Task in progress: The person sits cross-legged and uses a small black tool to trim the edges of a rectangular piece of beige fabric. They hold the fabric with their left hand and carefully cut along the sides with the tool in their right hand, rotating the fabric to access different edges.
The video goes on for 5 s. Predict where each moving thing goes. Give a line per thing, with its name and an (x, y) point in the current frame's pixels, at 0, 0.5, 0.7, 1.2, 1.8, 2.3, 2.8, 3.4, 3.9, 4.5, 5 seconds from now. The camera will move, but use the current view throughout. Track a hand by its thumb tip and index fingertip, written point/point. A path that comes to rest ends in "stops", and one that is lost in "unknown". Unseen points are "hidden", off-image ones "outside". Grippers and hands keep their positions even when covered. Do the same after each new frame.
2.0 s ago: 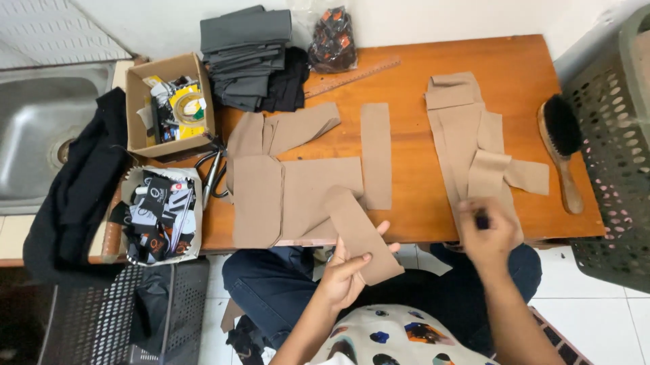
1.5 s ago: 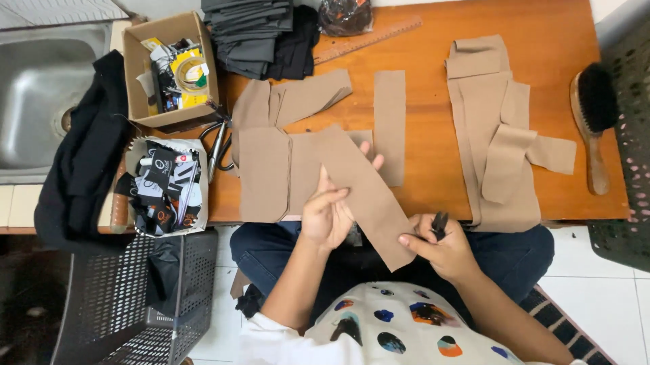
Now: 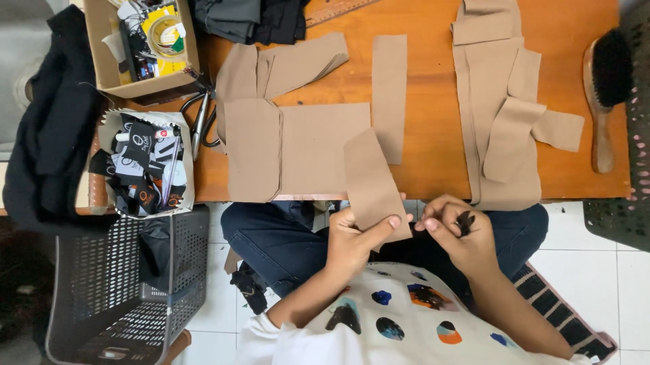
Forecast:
beige fabric strip: (374, 187) (382, 206) (384, 210) (387, 199) (393, 205) (380, 203) (348, 196) (354, 201) (369, 197) (362, 195) (360, 192)
small black thread snips: (464, 222) (461, 205) (471, 200) (482, 195) (465, 198) (476, 196) (517, 198) (452, 223) (460, 222) (451, 217) (454, 206)
left hand: (405, 219)/(397, 206) (399, 226)/(394, 221) (402, 227)/(394, 224) (409, 238)/(396, 221) (416, 241)/(403, 222) (403, 231)/(388, 209) (360, 200)/(338, 180) (371, 203)/(347, 179) (407, 238)/(403, 201) (399, 233)/(396, 212) (397, 243)/(387, 214)
right hand: (425, 220)/(458, 243) (415, 213)/(455, 227) (424, 206)/(462, 223) (436, 195)/(468, 216) (421, 206)/(457, 219) (431, 199)/(463, 216) (478, 191)/(505, 214) (412, 242)/(452, 246) (416, 230)/(456, 244) (409, 220)/(444, 240) (415, 204)/(442, 225)

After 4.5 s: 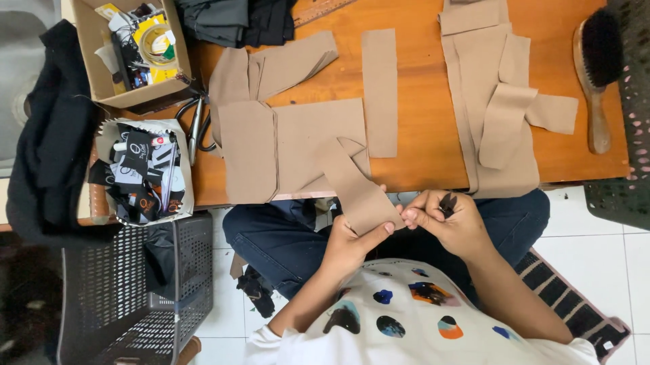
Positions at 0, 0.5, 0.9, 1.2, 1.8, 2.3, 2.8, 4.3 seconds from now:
beige fabric strip: (357, 189) (355, 185) (336, 195) (343, 205) (355, 207) (360, 211) stops
small black thread snips: (447, 205) (449, 193) (444, 197) (447, 197) (465, 196) (443, 214) (418, 219) (407, 215)
left hand: (395, 224)/(392, 203) (394, 234)/(383, 206) (383, 220)/(373, 183) (381, 217)/(369, 191) (400, 221)/(389, 192) (392, 220)/(383, 201) (402, 228)/(393, 204) (396, 221)/(390, 210)
right hand: (405, 210)/(441, 228) (410, 194)/(439, 214) (402, 198)/(434, 217) (408, 193)/(439, 217) (429, 191)/(456, 214) (447, 187)/(429, 217) (413, 214)/(413, 237) (406, 210)/(410, 236)

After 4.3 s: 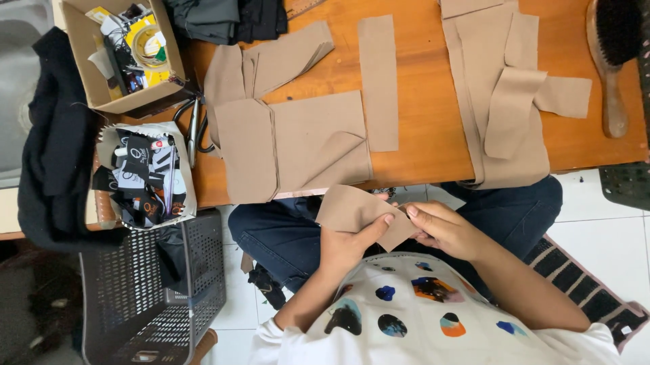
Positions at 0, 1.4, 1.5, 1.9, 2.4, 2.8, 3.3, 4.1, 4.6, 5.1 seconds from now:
beige fabric strip: (361, 214) (364, 212) (365, 211) (374, 213) (348, 190) (341, 189) (354, 203) (361, 205) (362, 193) (396, 220)
small black thread snips: (408, 213) (433, 204) (433, 206) (444, 201) (453, 191) (447, 199) (455, 201) (441, 198) (436, 204) (453, 182)
left hand: (396, 221)/(390, 210) (386, 209)/(381, 184) (386, 209)/(379, 180) (365, 198)/(383, 172) (316, 196)/(312, 161) (301, 193)/(292, 163) (367, 217)/(374, 198) (373, 212)/(380, 195) (363, 198)/(368, 176) (407, 213)/(413, 200)
right hand: (407, 208)/(412, 234) (417, 212)/(406, 206) (408, 216)/(405, 208) (415, 208)/(416, 205) (435, 199)/(431, 201) (435, 201)/(431, 200) (425, 200)/(420, 197) (417, 201)/(407, 201) (400, 213)/(401, 207) (424, 187)/(424, 184)

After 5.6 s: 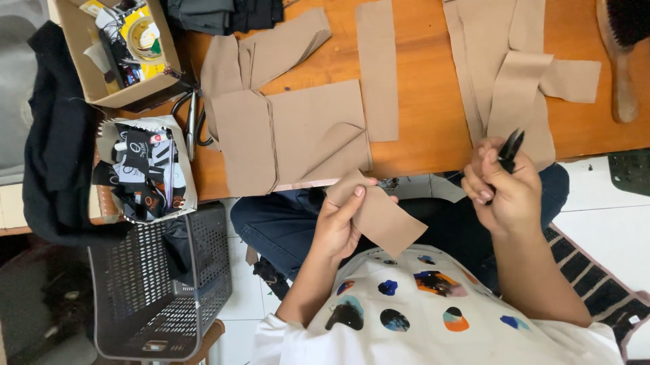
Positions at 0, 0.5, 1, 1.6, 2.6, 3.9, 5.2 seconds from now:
beige fabric strip: (380, 215) (370, 206) (358, 201) (347, 196) (330, 186) (346, 198) (366, 206)
small black thread snips: (508, 154) (477, 176) (441, 203) (444, 201) (445, 200) (429, 187) (453, 188)
left hand: (362, 188)/(373, 184) (384, 214)/(367, 163) (377, 209)/(338, 156) (326, 192)/(322, 168) (328, 196)/(337, 170) (348, 202)/(361, 181) (361, 213)/(363, 175)
right hand: (484, 154)/(482, 155) (444, 179)/(444, 169) (412, 212)/(408, 209) (416, 212)/(417, 215) (417, 200)/(411, 191) (398, 197)/(396, 192) (418, 195)/(415, 186)

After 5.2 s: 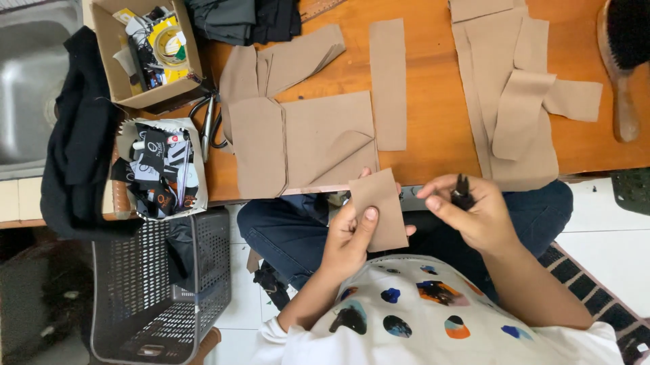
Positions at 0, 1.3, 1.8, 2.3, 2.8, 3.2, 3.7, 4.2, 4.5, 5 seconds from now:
beige fabric strip: (378, 206) (358, 191) (287, 179) (382, 207) (391, 215) (388, 216) (347, 207) (298, 218) (324, 220) (322, 210)
small black thread snips: (461, 193) (460, 180) (582, 167) (471, 186) (449, 178) (445, 185) (476, 171) (602, 158) (439, 206) (416, 213)
left hand: (373, 212)/(376, 177) (353, 192)/(370, 177) (282, 185)/(284, 158) (381, 213)/(400, 206) (387, 217)/(406, 204) (406, 214)/(414, 216) (345, 202)/(359, 186) (276, 211)/(291, 194) (309, 199)/(333, 183) (272, 166)/(288, 142)
right hand: (427, 199)/(425, 190) (431, 186)/(427, 180) (561, 158)/(560, 160) (442, 190)/(430, 182) (415, 186)/(413, 178) (410, 192)/(411, 187) (446, 177)/(444, 173) (575, 140)/(575, 152) (415, 227)/(409, 164) (387, 224)/(390, 221)

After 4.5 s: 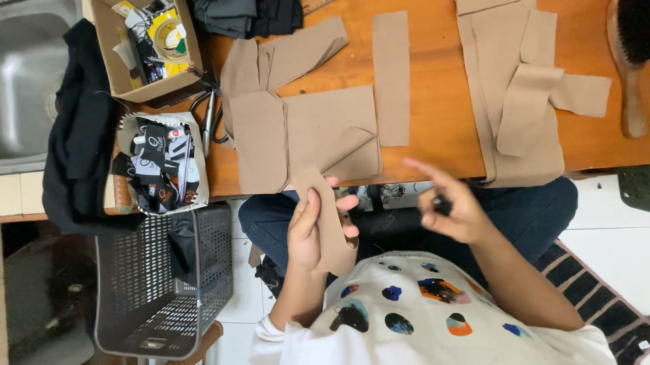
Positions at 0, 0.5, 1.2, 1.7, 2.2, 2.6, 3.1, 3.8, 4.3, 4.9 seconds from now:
beige fabric strip: (325, 216) (324, 206) (366, 177) (360, 189) (365, 193) (365, 192) (366, 194) (375, 299) (383, 306) (348, 308)
small black thread snips: (442, 203) (418, 210) (423, 215) (461, 233) (442, 265) (422, 260) (419, 264) (474, 295) (468, 321) (449, 321)
left hand: (311, 195)/(334, 179) (273, 162)/(289, 137) (380, 225)/(379, 221) (381, 225)/(384, 223) (398, 243)/(391, 232) (400, 245)/(391, 234) (402, 247)/(392, 236) (424, 308)/(399, 280) (431, 332)/(407, 288) (429, 335)/(389, 283)
right hand: (418, 225)/(412, 160) (389, 221)/(391, 217) (402, 216)/(404, 214) (453, 232)/(463, 243) (439, 252)/(427, 260) (420, 245)/(410, 260) (417, 246)/(409, 264) (440, 296)/(446, 275) (433, 323)/(437, 318) (453, 311)/(454, 342)

